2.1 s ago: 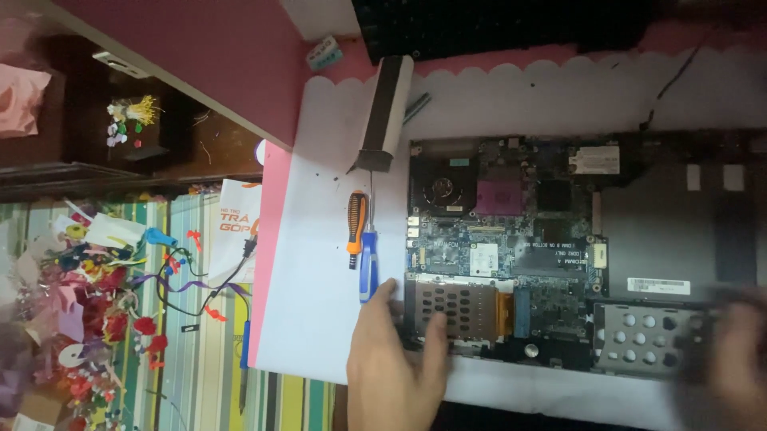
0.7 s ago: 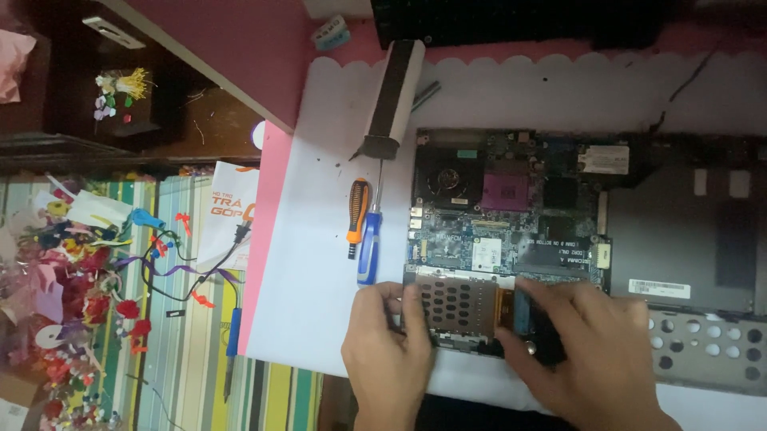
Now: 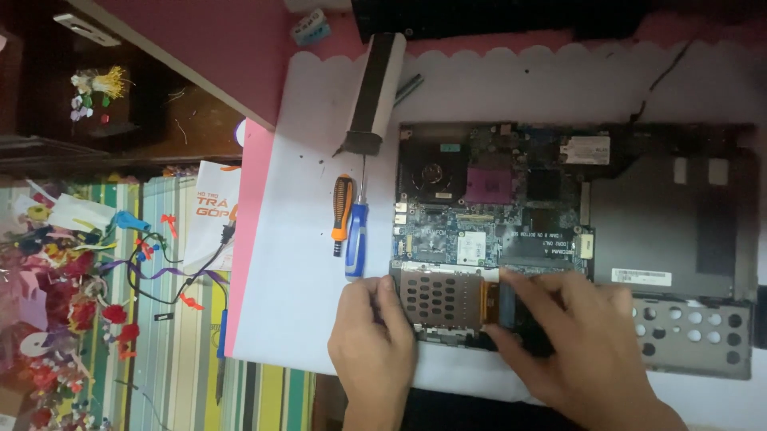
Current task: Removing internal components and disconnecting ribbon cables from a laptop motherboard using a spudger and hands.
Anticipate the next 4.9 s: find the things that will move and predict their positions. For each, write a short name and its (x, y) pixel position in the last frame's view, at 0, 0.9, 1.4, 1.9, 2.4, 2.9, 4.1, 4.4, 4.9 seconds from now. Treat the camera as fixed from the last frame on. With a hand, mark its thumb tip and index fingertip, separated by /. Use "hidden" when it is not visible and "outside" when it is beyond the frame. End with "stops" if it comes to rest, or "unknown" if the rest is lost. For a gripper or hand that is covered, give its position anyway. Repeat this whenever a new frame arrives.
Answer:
slim dark gray precision screwdriver: (409, 89) (409, 89) (409, 89) (409, 89) (409, 89) (385, 218) (577, 267) (565, 269) (563, 273)
left hand: (384, 288)/(387, 294) (387, 298)/(388, 309) (368, 265)/(342, 253) (361, 240)/(349, 233) (330, 150)/(341, 149) (333, 262)/(340, 268) (364, 327)/(369, 324) stops
right hand: (495, 339)/(506, 273) (498, 342)/(497, 298) (507, 333)/(500, 297) (513, 327)/(502, 301) (526, 326)/(513, 305) (538, 292)/(534, 248) (560, 252)/(545, 270) (546, 257)/(532, 272) (535, 266)/(534, 286)

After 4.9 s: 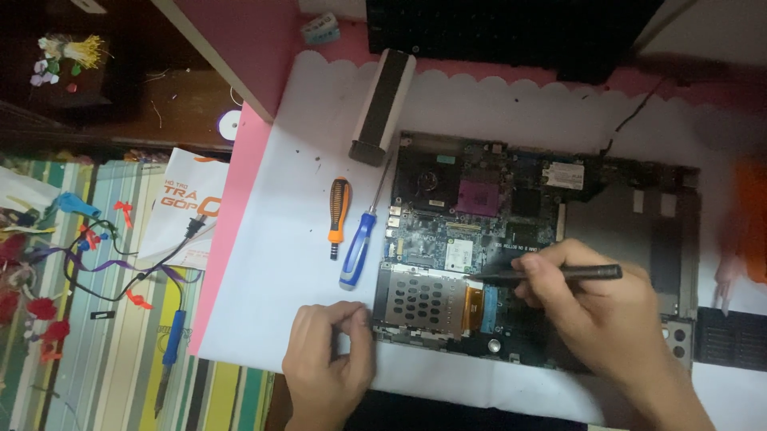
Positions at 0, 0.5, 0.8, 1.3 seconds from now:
slim dark gray precision screwdriver: (545, 275) (527, 280) (536, 267) (535, 265)
right hand: (529, 263)/(524, 283) (491, 297)/(525, 281) (486, 279)/(520, 290) (496, 261)/(521, 283)

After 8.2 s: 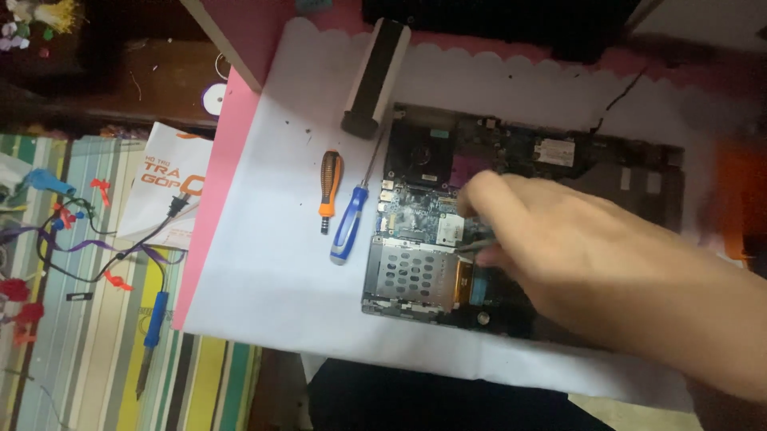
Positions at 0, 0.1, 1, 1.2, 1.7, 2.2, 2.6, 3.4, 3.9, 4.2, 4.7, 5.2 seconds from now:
slim dark gray precision screwdriver: (482, 244) (478, 245) (472, 237) (476, 236) (483, 237) (489, 242) (520, 245) (546, 306) (528, 310) (517, 302) (515, 304) (521, 307)
right hand: (489, 254)/(477, 222) (500, 256)/(491, 251) (482, 259)/(459, 203) (465, 247)/(492, 189) (478, 285)/(476, 189) (507, 264)/(483, 217) (525, 258)/(538, 248) (557, 319)/(557, 300) (539, 315)/(538, 304) (534, 298)/(529, 296) (533, 298)/(532, 300) (536, 304)/(536, 307)

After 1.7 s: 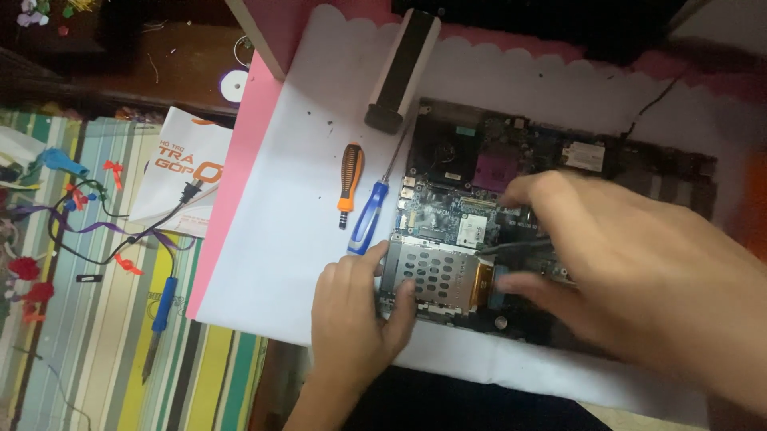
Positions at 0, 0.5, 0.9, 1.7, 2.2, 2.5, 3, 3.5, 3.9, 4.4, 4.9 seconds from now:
slim dark gray precision screwdriver: (525, 247) (531, 252) (561, 257) (580, 319) (561, 322) (550, 313) (547, 315) (555, 319) (549, 322) (526, 343) (500, 346)
left hand: (412, 284)/(386, 248) (411, 284)/(385, 248) (462, 295)/(448, 264) (471, 237)/(471, 254) (403, 243)/(387, 257) (334, 293)/(324, 294) (294, 297)/(300, 284) (304, 303)/(309, 290) (298, 304)/(305, 288) (287, 299)/(287, 270) (271, 296)/(262, 272)
right hand: (517, 296)/(519, 197) (549, 276)/(526, 226) (566, 270)/(580, 261) (592, 333)/(592, 314) (574, 328)/(572, 316) (570, 311)/(563, 308) (568, 310)/(566, 312) (573, 318)/(571, 320) (565, 323)/(569, 316) (513, 357)/(545, 340) (510, 368)/(547, 369)

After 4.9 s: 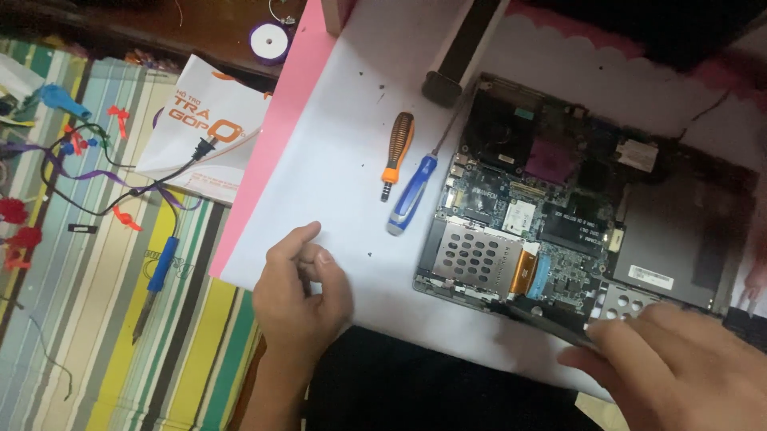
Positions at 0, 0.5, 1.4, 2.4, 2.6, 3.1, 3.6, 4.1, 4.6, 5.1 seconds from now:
slim dark gray precision screwdriver: (556, 329) (538, 328) (543, 319) (568, 321) (557, 323) (567, 336) (539, 332) (534, 317) (540, 330) (590, 349)
left hand: (321, 254)/(313, 228) (315, 252)/(312, 229) (316, 251)/(315, 232) (441, 302)/(433, 298) (495, 324)/(492, 306) (509, 328)/(516, 306) (517, 321)/(516, 306) (512, 326)/(512, 312) (514, 316)/(505, 311) (455, 326)/(441, 328)
right hand: (567, 352)/(609, 356) (531, 394)/(558, 346) (542, 396)/(574, 333) (568, 371)/(583, 293) (580, 349)/(607, 335) (594, 354)/(590, 338) (532, 401)/(556, 339) (523, 416)/(521, 318) (548, 410)/(529, 335) (645, 370)/(629, 335)

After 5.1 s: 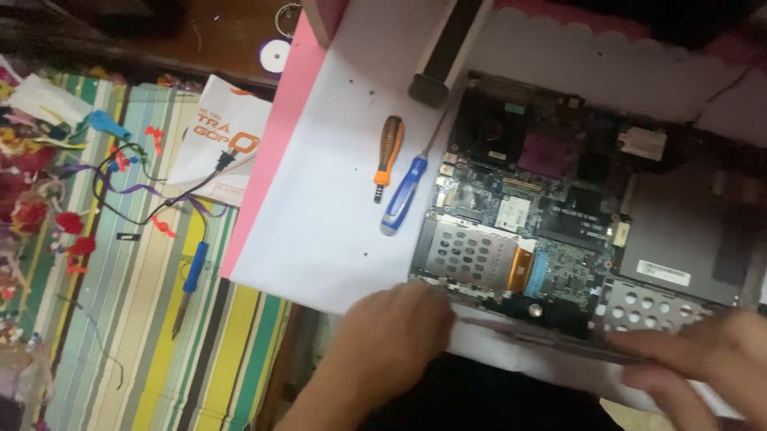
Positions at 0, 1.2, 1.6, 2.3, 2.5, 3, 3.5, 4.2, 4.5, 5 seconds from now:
slim dark gray precision screwdriver: (575, 347) (517, 300) (520, 314) (466, 295) hidden hidden hidden (446, 282) (441, 277) (453, 286)
left hand: (445, 324)/(432, 326) (323, 250)/(328, 267) (324, 250)/(326, 271) (339, 244)/(341, 270) (335, 247)/(344, 279) (336, 251)/(352, 263) (324, 254)/(329, 277) (323, 253)/(327, 270) stops
right hand: (631, 369)/(615, 333) (523, 309)/(533, 301) (505, 323)/(523, 308) (481, 329)/(493, 340) (453, 339)/(475, 362) (460, 333)/(518, 376) (440, 356)/(452, 352) (471, 291)/(472, 290) (495, 296)/(453, 284) (503, 333)/(470, 290)

